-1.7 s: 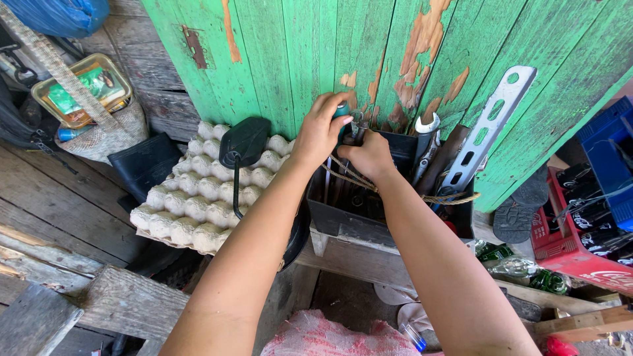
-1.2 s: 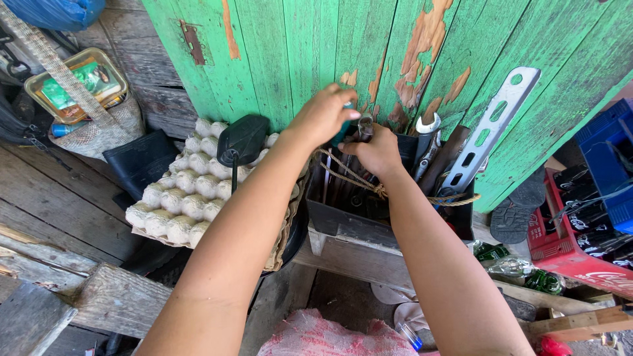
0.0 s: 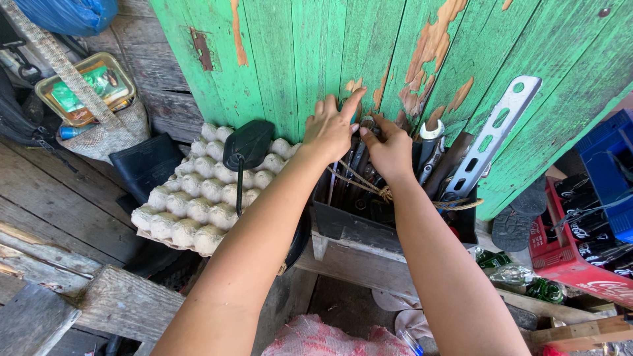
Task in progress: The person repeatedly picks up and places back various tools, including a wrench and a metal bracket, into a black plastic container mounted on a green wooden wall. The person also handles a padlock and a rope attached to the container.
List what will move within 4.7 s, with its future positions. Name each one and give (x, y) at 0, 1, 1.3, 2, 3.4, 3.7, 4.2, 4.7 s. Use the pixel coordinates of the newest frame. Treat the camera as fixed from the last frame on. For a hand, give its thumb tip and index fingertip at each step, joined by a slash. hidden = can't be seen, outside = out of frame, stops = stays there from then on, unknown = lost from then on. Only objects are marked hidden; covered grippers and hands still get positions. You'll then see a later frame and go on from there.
chrome socket wrench: (365, 131) (363, 137) (355, 133) (338, 136) (337, 132) (338, 132) (345, 133) (359, 137)
dark steel socket wrench: hidden (342, 140) (338, 144) (350, 141) (347, 139) (347, 139) (361, 140) (368, 139)
left hand: (351, 125)/(363, 85) (344, 147)/(351, 126) (341, 156)/(345, 135) (337, 152)/(335, 132) (349, 161)/(330, 108) (350, 160)/(330, 107) (349, 160)/(335, 105) (354, 156)/(361, 112)
right hand: (360, 130)/(374, 115) (357, 137)/(363, 127) (352, 154)/(357, 113) (342, 148)/(343, 129) (356, 147)/(361, 128) (356, 149)/(363, 132) (369, 147)/(366, 137) (379, 144)/(377, 138)

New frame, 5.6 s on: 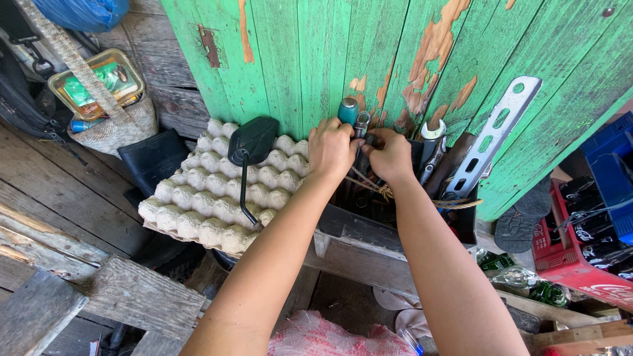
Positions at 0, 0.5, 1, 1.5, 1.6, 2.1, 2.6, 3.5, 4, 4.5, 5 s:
teal-handled screwdriver: (347, 112) (348, 111) (349, 114) (356, 111) (362, 109) (353, 95) (358, 105) (348, 109) stops
dark steel socket wrench: hidden hidden hidden hidden hidden hidden hidden (348, 134) (344, 129) (345, 128) (338, 116)
black-handled tool: (373, 141) (384, 123) (381, 129) (377, 129) (382, 129) (381, 122) (379, 136) hidden hidden hidden hidden
left hand: (361, 142)/(350, 135) (355, 137)/(346, 133) (344, 128)/(339, 111) (361, 118)/(362, 93) (365, 116)/(367, 87) (368, 109)/(368, 80) (350, 135)/(355, 77) (354, 141)/(333, 116) (347, 134)/(330, 111) (341, 142)/(335, 113) (343, 123)/(339, 101)
right hand: (363, 148)/(370, 133) (378, 129)/(387, 113) (379, 133)/(384, 115) (375, 138)/(380, 117) (374, 141)/(385, 116) (378, 132)/(385, 109) (377, 144)/(381, 122) (360, 147)/(367, 118) (357, 137)/(358, 123) (362, 135)/(360, 110) (362, 136)/(364, 110)

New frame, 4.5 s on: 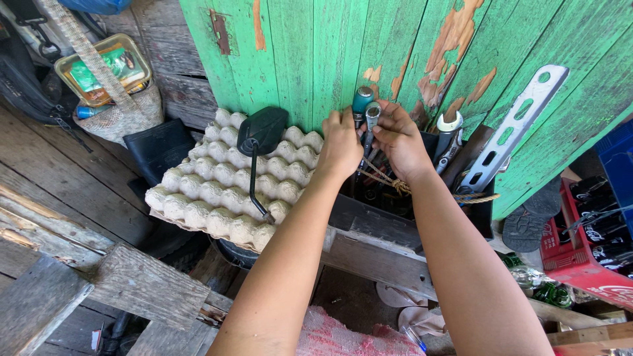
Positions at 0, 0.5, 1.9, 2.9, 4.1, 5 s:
dark steel socket wrench: (357, 123) (352, 110) (373, 122) (373, 122) hidden (352, 120)
black-handled tool: hidden hidden (399, 135) (407, 108) (373, 122) (364, 130)
left hand: (353, 137)/(347, 107) (357, 117)/(354, 94) (358, 127)/(373, 98) (349, 153)/(359, 124) (349, 157)/(357, 129) (355, 126)/(353, 103)
right hand: (375, 130)/(375, 105) (376, 131)/(379, 105) (389, 136)/(414, 120) (400, 108)/(411, 95) (370, 127)/(376, 104) (364, 144)/(375, 124)

